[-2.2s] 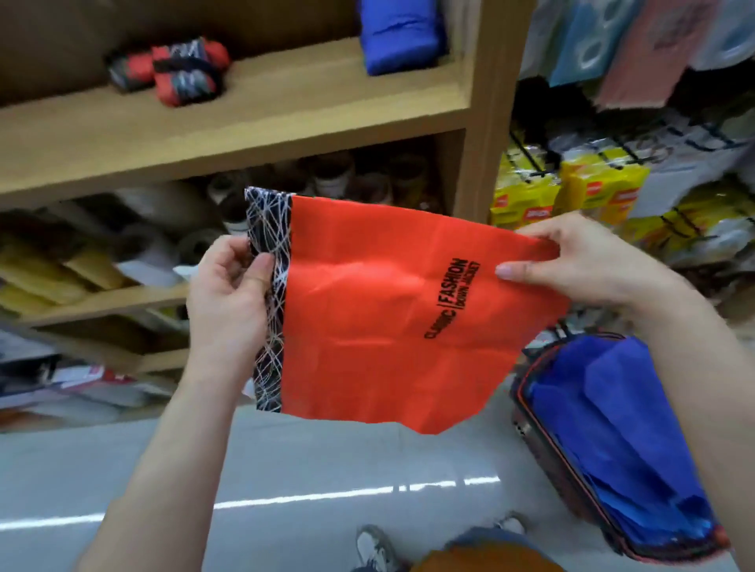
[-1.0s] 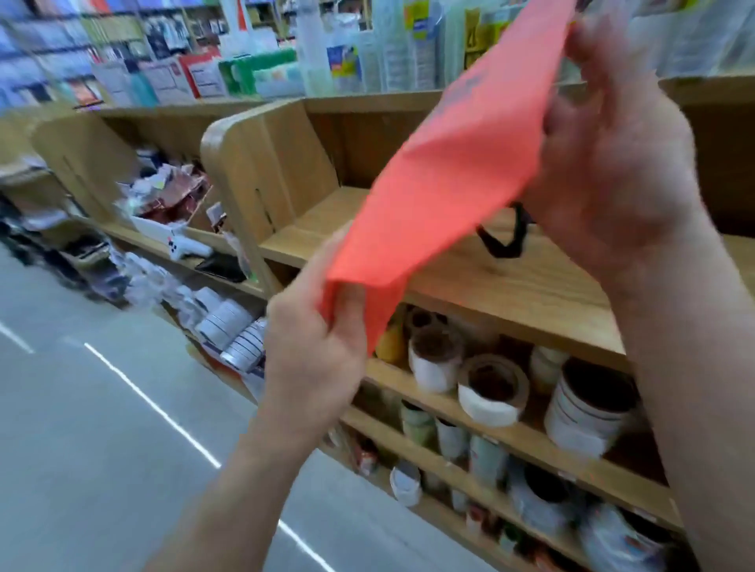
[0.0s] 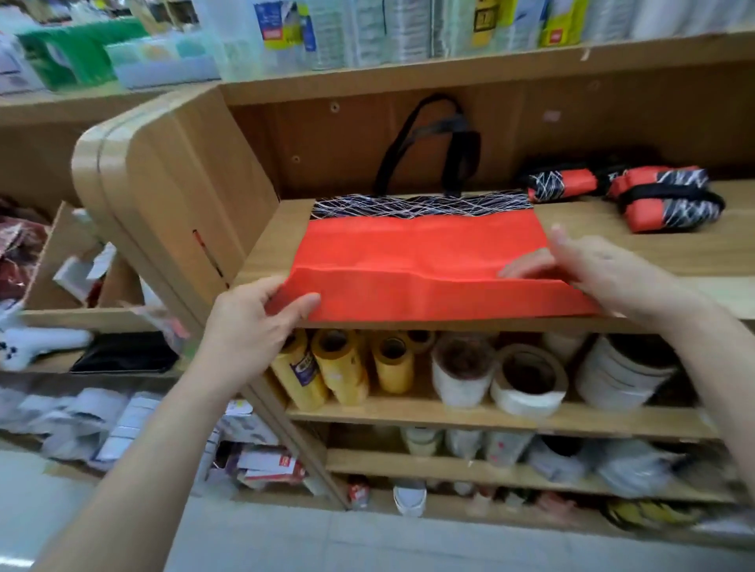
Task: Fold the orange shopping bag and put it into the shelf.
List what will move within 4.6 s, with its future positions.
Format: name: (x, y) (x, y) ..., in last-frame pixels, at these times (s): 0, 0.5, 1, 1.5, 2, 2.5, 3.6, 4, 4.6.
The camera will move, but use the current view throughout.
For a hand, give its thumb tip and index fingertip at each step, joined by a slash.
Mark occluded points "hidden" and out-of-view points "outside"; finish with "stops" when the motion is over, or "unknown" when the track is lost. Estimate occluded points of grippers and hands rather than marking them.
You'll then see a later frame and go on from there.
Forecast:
orange shopping bag with black handles: (425, 259) (429, 258) (423, 248) (421, 270) (423, 268) (427, 270) (390, 250) (418, 255) (424, 268)
left hand: (316, 296)/(315, 295) (333, 290)/(354, 273) (330, 300)/(339, 288) (320, 280)/(303, 242) (304, 316)/(329, 287) (323, 264)/(299, 226) (369, 291)/(363, 242) (390, 283)/(388, 252) (383, 301)/(401, 283)
right hand: (526, 243)/(507, 282) (517, 286)/(481, 265) (550, 281)/(522, 279) (523, 261)/(543, 218) (532, 325)/(506, 280) (531, 240)/(564, 220) (408, 269)/(445, 317) (418, 294)/(456, 207) (421, 238)/(415, 222)

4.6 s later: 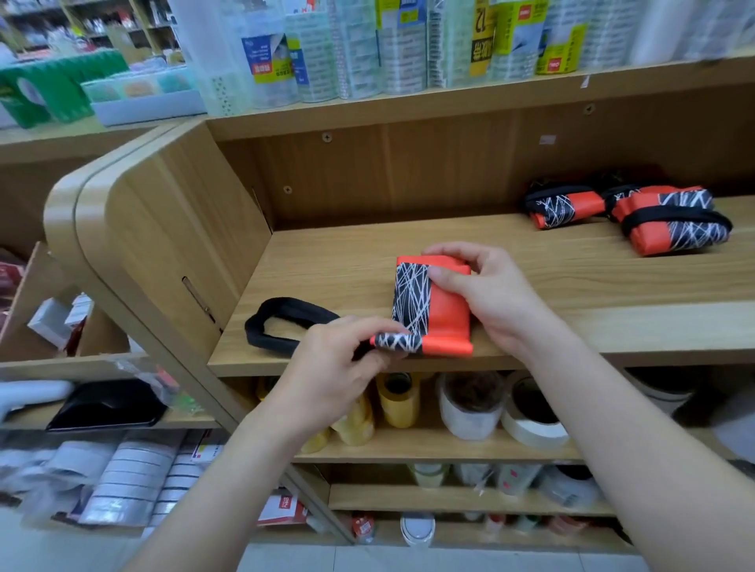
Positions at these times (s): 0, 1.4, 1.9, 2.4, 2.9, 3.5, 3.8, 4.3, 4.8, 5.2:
orange shopping bag with black handles: (432, 307) (478, 309) (491, 294) (494, 291) (478, 276) (514, 315) (537, 328) (519, 291) (535, 330) (568, 328)
left hand: (391, 346)/(410, 325) (365, 365)/(362, 334) (310, 294)/(303, 269) (349, 366)/(347, 339) (304, 202)/(365, 200) (370, 323)/(353, 218) (440, 313)/(434, 293) (345, 165)/(412, 181) (406, 266)/(390, 221) (434, 269)/(433, 275)
right hand: (427, 274)/(419, 258) (458, 315)/(477, 297) (471, 292)/(479, 280) (471, 284)/(468, 276) (464, 294)/(416, 213) (476, 317)/(444, 310) (492, 337)/(459, 331) (491, 320)/(437, 210) (482, 295)/(458, 296) (504, 302)/(471, 295)

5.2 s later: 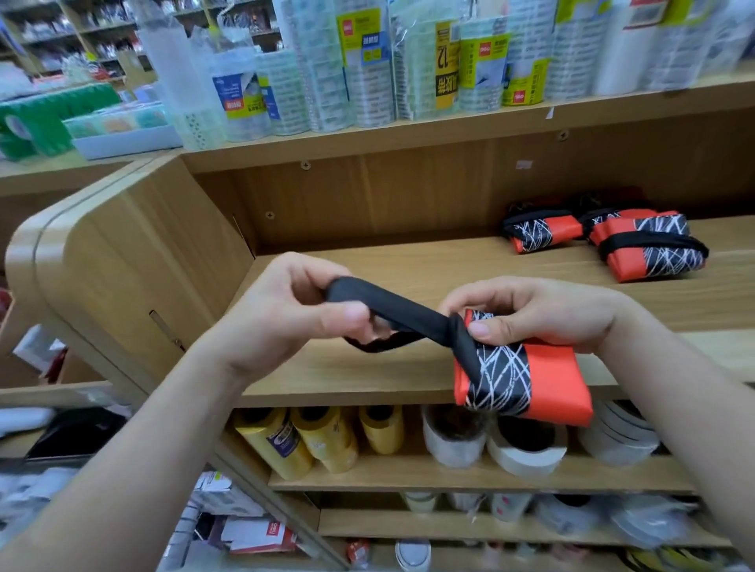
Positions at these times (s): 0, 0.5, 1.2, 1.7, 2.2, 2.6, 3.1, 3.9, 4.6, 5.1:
orange shopping bag with black handles: (519, 373) (506, 351) (479, 363) (518, 361) (503, 337) (475, 308) (491, 319) (511, 330) (510, 308) (529, 280)
left hand: (380, 313)/(385, 316) (357, 242)/(419, 255) (383, 300)/(401, 295) (415, 306)/(407, 314) (363, 244)/(404, 238) (404, 238)/(447, 231) (419, 269)/(434, 257) (489, 357)/(487, 304) (515, 312)/(487, 289) (498, 280)/(491, 271)
right hand: (461, 342)/(429, 333) (444, 327)/(385, 270) (438, 325)/(430, 318) (473, 315)/(452, 320) (484, 336)/(464, 282) (489, 320)/(449, 276) (504, 337)/(470, 301) (522, 327)/(485, 279) (517, 275)/(483, 259) (517, 260)/(528, 246)

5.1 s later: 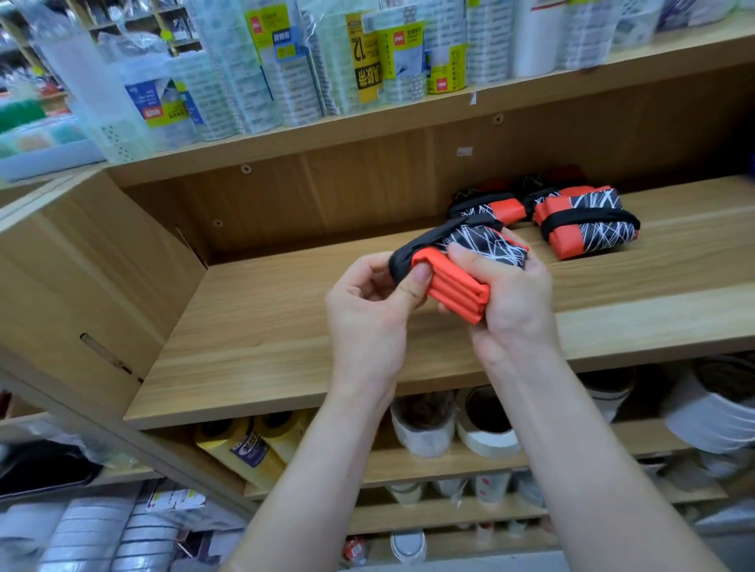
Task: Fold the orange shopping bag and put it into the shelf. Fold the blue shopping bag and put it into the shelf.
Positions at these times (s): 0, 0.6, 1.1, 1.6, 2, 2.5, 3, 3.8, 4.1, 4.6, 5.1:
orange shopping bag with black handles: (460, 267) (462, 263) (477, 240) (449, 291) (470, 317) (484, 292) (492, 241) (504, 237) (503, 235) (495, 235) (495, 235)
left hand: (428, 270)/(420, 262) (449, 309)/(450, 292) (448, 303)/(449, 287) (492, 329)/(460, 273) (476, 318)/(481, 276) (493, 285)/(474, 242) (493, 237)/(483, 222) (485, 224)/(475, 214) (463, 218)/(462, 216) outside outside
right hand: (447, 248)/(462, 233) (459, 250)/(466, 228) (508, 226)/(523, 190) (483, 224)/(455, 256) (474, 246)/(475, 248) (512, 263)/(495, 248) (597, 247)/(607, 179) outside/(747, 235) outside outside unknown

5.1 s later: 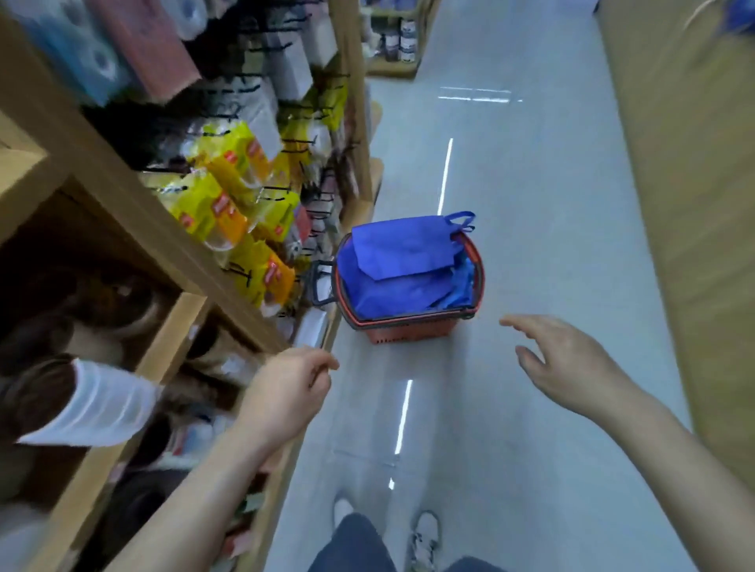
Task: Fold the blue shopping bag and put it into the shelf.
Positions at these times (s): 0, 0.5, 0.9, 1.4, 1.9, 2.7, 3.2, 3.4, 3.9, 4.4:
light blue shopping bag: (462, 283) (462, 283) (462, 283) (454, 283) (454, 240) (450, 131) (440, 162) (389, 208) outside hidden
left hand: (322, 371)/(338, 368) (387, 281)/(395, 284) (426, 299)/(426, 299) (429, 297)/(431, 298) (416, 249)/(420, 249) (498, 138)/(483, 149) (369, 186)/(353, 173) (313, 245)/(307, 268) outside unknown
right hand: (522, 353)/(501, 323) (489, 276)/(488, 260) (464, 291)/(461, 279) (463, 294)/(460, 284) (485, 228)/(490, 223) (445, 123)/(436, 114) (392, 109)/(368, 110) (345, 149)/(260, 108) outside unknown

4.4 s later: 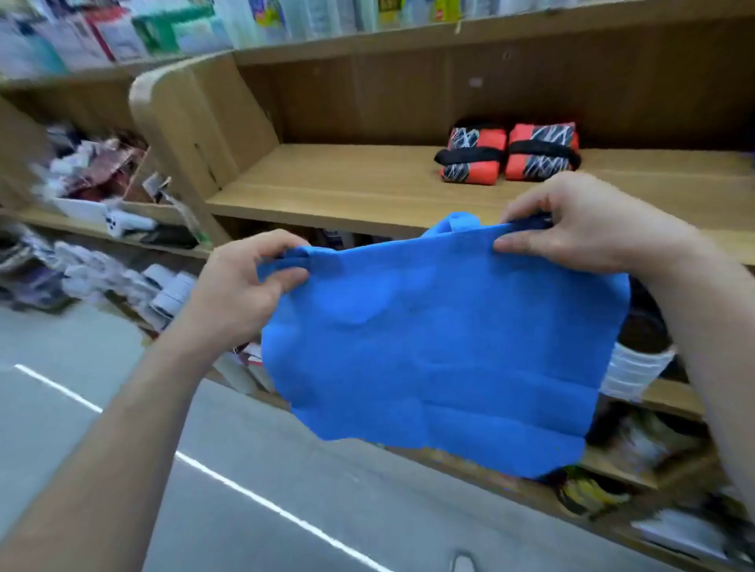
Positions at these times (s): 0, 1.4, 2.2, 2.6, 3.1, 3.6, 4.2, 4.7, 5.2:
light blue shopping bag: (442, 348) (291, 159) (308, 158) (294, 157) (292, 170) (314, 182) (294, 165) (310, 187) (296, 196)
left hand: (307, 271)/(318, 256) (272, 190)/(301, 177) (243, 190)/(257, 177) (222, 210)/(240, 193) (221, 170)/(215, 164) (244, 194)/(247, 178) (222, 176)/(213, 172) (247, 197)/(252, 176) (246, 232)/(263, 215)
right hand: (494, 244)/(493, 247) (318, 228)/(335, 195) (405, 189)/(399, 169) (367, 221)/(371, 196) (394, 164)/(406, 176) (408, 194)/(413, 174) (383, 167)/(408, 186) (400, 179)/(436, 154) (376, 184)/(406, 138)

